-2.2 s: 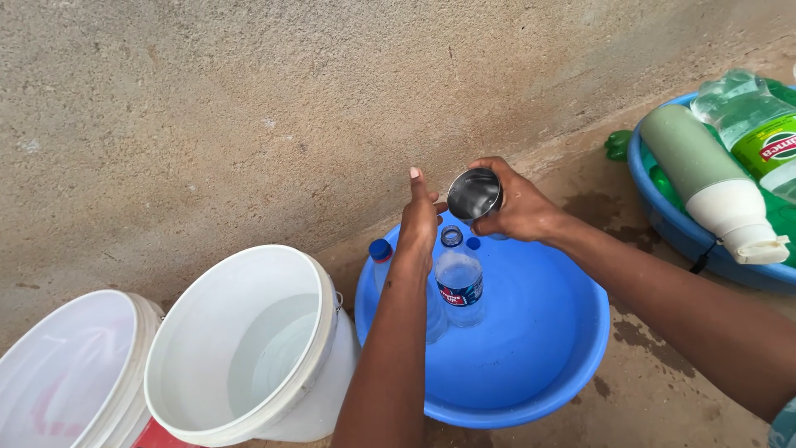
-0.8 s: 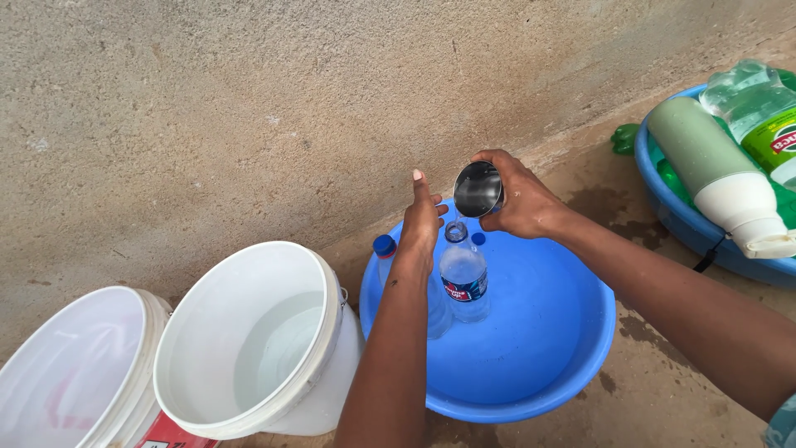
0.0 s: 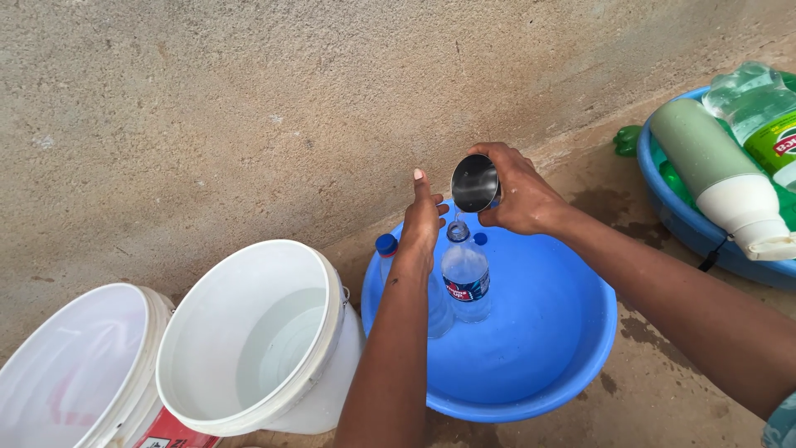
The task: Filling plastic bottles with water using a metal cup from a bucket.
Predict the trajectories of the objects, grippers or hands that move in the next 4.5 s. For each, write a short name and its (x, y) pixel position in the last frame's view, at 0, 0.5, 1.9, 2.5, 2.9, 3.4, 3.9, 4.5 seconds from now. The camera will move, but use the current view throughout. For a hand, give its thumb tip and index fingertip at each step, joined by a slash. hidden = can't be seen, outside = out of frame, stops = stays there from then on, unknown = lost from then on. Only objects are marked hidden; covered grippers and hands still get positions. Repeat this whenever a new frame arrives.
right hand: (483, 220)/(473, 151) (481, 216)/(470, 147) (483, 207)/(469, 139) (485, 205)/(469, 138) (486, 205)/(468, 140) (485, 206)/(463, 143) (485, 208)/(461, 147) (483, 206)/(457, 147)

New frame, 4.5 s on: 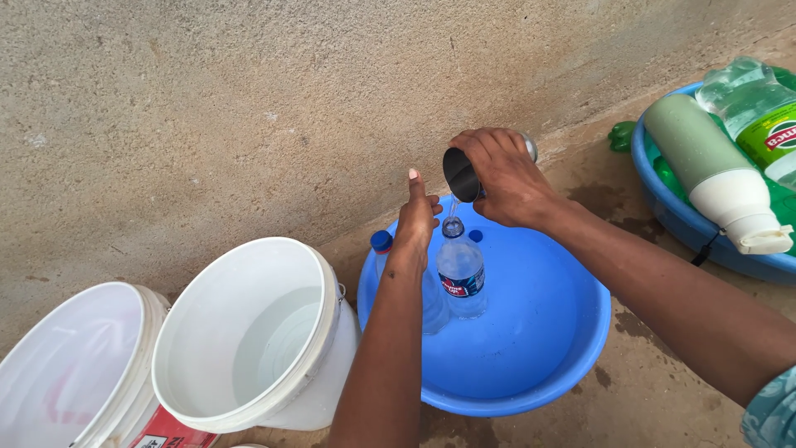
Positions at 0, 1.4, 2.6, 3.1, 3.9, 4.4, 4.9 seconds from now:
steel cup: (483, 167) (480, 165) (480, 162) (478, 162) (381, 154) (247, 247) (321, 295)
left hand: (413, 173)/(437, 201) (411, 175)/(436, 202) (410, 176)/(434, 204) (409, 175)/(434, 202) (325, 159)/(367, 171) (258, 259)/(276, 275) (303, 306)/(296, 296)
right hand: (480, 202)/(454, 142) (478, 202)/(446, 146) (471, 202)/(440, 150) (468, 197)/(436, 155) (373, 195)/(379, 127) (228, 256)/(256, 222) (290, 293)/(311, 285)

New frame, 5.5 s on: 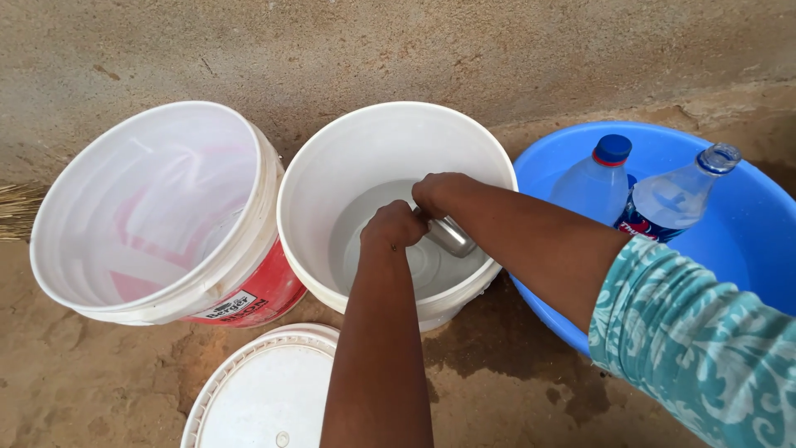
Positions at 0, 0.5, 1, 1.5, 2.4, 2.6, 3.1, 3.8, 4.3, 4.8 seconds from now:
steel cup: (449, 231) (446, 231) (433, 215) (430, 146) (746, 41) (781, 48) (725, 124) (695, 141) (699, 139) (707, 133)
left hand: (429, 228)/(412, 226) (429, 227)/(412, 229) (434, 218)/(403, 204) (467, 180)/(377, 115) outside/(687, 6) outside/(718, 13) (649, 165)/(604, 108) (643, 197)/(626, 161) (641, 199)/(620, 161) (639, 199)/(618, 158)
right hand: (425, 222)/(431, 209) (421, 219)/(430, 212) (425, 214)/(434, 198) (440, 164)/(449, 155) (743, 107)/outside (742, 105)/outside (704, 172)/(747, 69) (690, 192)/(708, 97) (697, 190)/(713, 95) (705, 182)/(726, 85)

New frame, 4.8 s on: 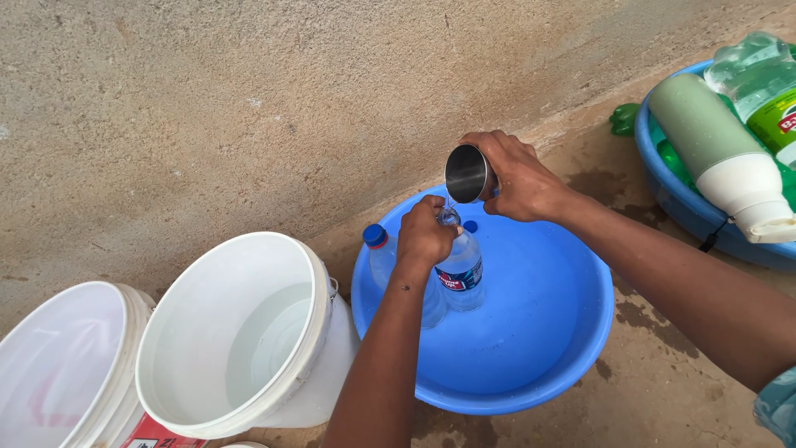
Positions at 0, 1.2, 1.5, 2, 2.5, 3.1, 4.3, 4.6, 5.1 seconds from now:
steel cup: (473, 174) (474, 171) (473, 171) (474, 171) (483, 155) (539, 135) (499, 176) (512, 157) (513, 134)
left hand: (461, 231)/(441, 202) (461, 230)/(442, 200) (463, 228)/(444, 199) (468, 226)/(448, 197) (478, 198)/(460, 179) (514, 162)/(509, 154) (486, 220)/(470, 220) (476, 184)/(476, 196) (472, 145)/(480, 148)
right hand: (491, 208)/(465, 140) (493, 205)/(463, 139) (493, 207)/(464, 138) (492, 208)/(465, 140) (492, 195)/(482, 120) (535, 168)/(544, 96) (503, 203)/(495, 152) (514, 187)/(513, 129) (517, 166)/(517, 105)

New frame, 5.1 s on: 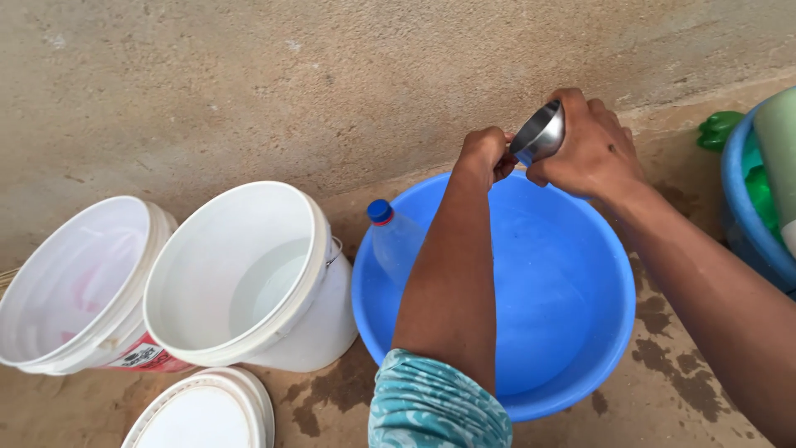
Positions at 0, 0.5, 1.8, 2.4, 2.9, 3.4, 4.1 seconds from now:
steel cup: (544, 134) (526, 129) (496, 109) (491, 97) (335, 138) (276, 236) hidden
left hand: (506, 134)/(515, 140) (502, 132)/(506, 154) (475, 141)/(476, 133) (490, 149)/(486, 145) (319, 107)/(334, 100) (244, 203)/(255, 205) (285, 224)/(292, 229)
right hand: (537, 176)/(560, 98) (532, 163)/(540, 81) (489, 142)/(530, 41) (485, 124)/(537, 22) (339, 136)/(390, 85) (282, 247)/(304, 226) (326, 261)/(332, 254)

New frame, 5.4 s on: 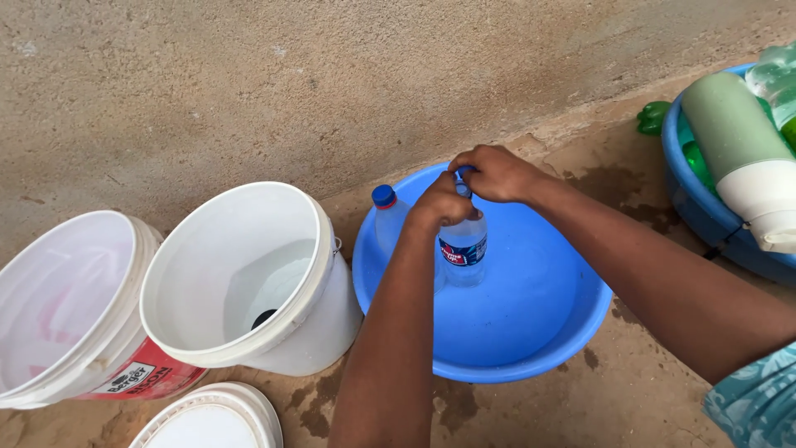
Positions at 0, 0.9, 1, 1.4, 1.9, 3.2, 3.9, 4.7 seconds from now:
left hand: (481, 216)/(454, 179) (488, 183)/(468, 173) (487, 182)/(467, 175) (484, 190)/(464, 180) (483, 192)/(462, 176) (481, 191)/(462, 181) (478, 189)/(464, 181) (466, 183)/(455, 173)
right hand: (465, 176)/(452, 169) (479, 176)/(453, 162) (480, 175)/(449, 163) (454, 186)/(458, 170) (460, 188)/(448, 175) (453, 173)/(476, 165) (455, 186)/(473, 170) (448, 180)/(467, 173)

